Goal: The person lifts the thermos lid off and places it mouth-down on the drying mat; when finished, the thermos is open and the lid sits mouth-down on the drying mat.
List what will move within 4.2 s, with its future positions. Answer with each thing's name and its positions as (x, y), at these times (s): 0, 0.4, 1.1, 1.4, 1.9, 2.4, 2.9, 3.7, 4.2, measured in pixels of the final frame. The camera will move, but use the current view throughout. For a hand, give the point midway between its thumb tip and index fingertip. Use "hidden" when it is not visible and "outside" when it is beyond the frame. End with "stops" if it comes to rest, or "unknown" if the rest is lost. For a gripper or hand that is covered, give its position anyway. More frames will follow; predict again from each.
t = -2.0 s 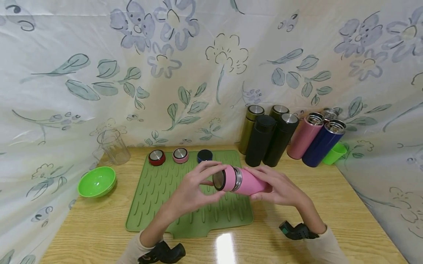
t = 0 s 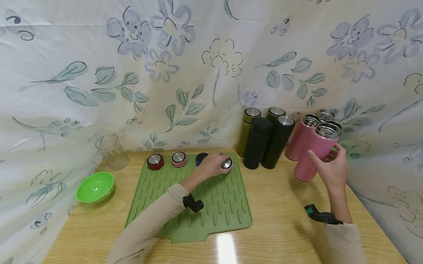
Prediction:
pink thermos body: (316, 153) (313, 156) (311, 153) (308, 152) (307, 149) (306, 150) stops
pink lid with steel top: (225, 164) (227, 158) (227, 159) (227, 159) (226, 158) (226, 158) (226, 157) (221, 156) (221, 156)
dark green-black thermos body: (277, 144) (277, 144) (277, 144) (277, 144) (277, 144) (277, 144) (277, 144) (268, 140) (270, 142)
right hand: (323, 147) (322, 149) (319, 147) (316, 147) (317, 146) (316, 145) (309, 140) (283, 139) (287, 138)

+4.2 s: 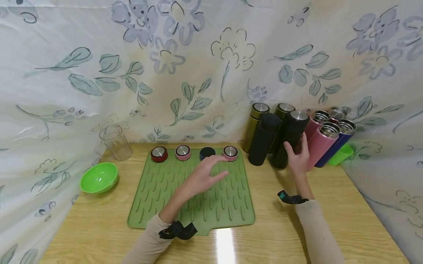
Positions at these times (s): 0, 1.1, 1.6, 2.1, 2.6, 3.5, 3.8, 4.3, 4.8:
dark green-black thermos body: (288, 142) (241, 170) (237, 173) (235, 176) (235, 175) (235, 174) (234, 175) (233, 178) (232, 179)
black lid with steel top: (298, 117) (216, 166) (211, 169) (209, 171) (209, 170) (209, 169) (208, 170) (207, 174) (206, 173)
left hand: (229, 167) (217, 176) (214, 177) (214, 176) (214, 175) (215, 171) (212, 172) (213, 176) (213, 176)
right hand: (297, 136) (243, 173) (237, 175) (234, 178) (233, 177) (233, 176) (232, 177) stops

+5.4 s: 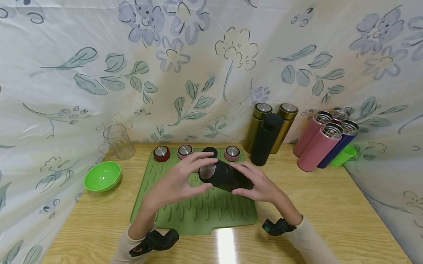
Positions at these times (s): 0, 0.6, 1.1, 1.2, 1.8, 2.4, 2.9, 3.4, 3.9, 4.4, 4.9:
dark green-black thermos body: (235, 178) (234, 179) (234, 179) (234, 179) (234, 179) (234, 179) (234, 178) (234, 178) (236, 167) (273, 164) (321, 154)
black lid with steel top: (210, 172) (208, 170) (208, 173) (208, 172) (207, 172) (207, 175) (207, 173) (205, 169) (196, 162) (160, 167) (157, 169)
left hand: (215, 175) (214, 173) (214, 176) (213, 175) (211, 174) (211, 177) (212, 173) (210, 169) (201, 160) (162, 164) (158, 166)
right hand: (233, 179) (233, 180) (232, 180) (232, 180) (232, 180) (232, 180) (231, 180) (231, 180) (237, 168) (278, 155) (330, 145)

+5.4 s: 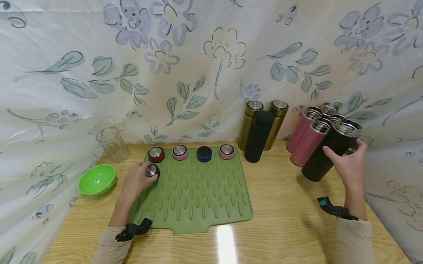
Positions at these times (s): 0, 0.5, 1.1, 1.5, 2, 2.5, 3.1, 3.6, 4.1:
all-black lid: (264, 119) (264, 119) (264, 119) (264, 119) (264, 119) (264, 119) (264, 119) (264, 118) (250, 123)
left hand: (154, 170) (154, 171) (155, 171) (156, 170) (156, 171) (151, 167) (173, 161) (192, 166) (198, 170)
right hand: (342, 142) (350, 147) (350, 147) (347, 145) (345, 144) (341, 131) (275, 128) (261, 134) (252, 141)

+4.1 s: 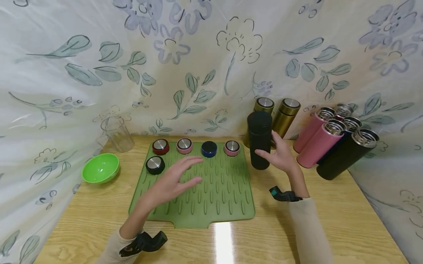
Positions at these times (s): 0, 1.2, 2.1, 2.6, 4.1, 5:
matte black thermos body: (260, 145) (227, 176) (226, 178) (226, 177) (229, 174) (228, 174)
all-black lid: (259, 122) (196, 181) (193, 180) (192, 180) (194, 177) (194, 177)
left hand: (204, 170) (200, 183) (201, 182) (200, 184) (199, 180) (197, 180)
right hand: (260, 140) (221, 178) (220, 180) (220, 181) (225, 180) (224, 179)

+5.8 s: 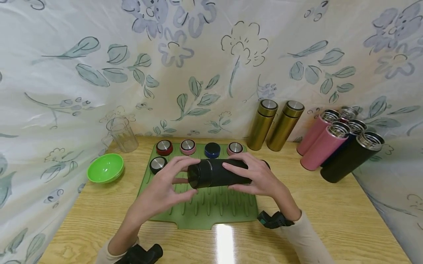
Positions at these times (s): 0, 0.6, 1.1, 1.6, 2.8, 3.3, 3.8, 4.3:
matte black thermos body: (231, 172) (232, 173) (233, 171) (243, 156) (290, 143) (301, 147) (318, 155) (328, 158)
all-black lid: (197, 175) (197, 175) (196, 173) (182, 160) (185, 165) (185, 166) stops
left hand: (200, 177) (199, 178) (197, 175) (182, 161) (188, 163) (189, 165) stops
right hand: (227, 178) (227, 178) (228, 176) (245, 151) (299, 132) (309, 138) (327, 148) (341, 152)

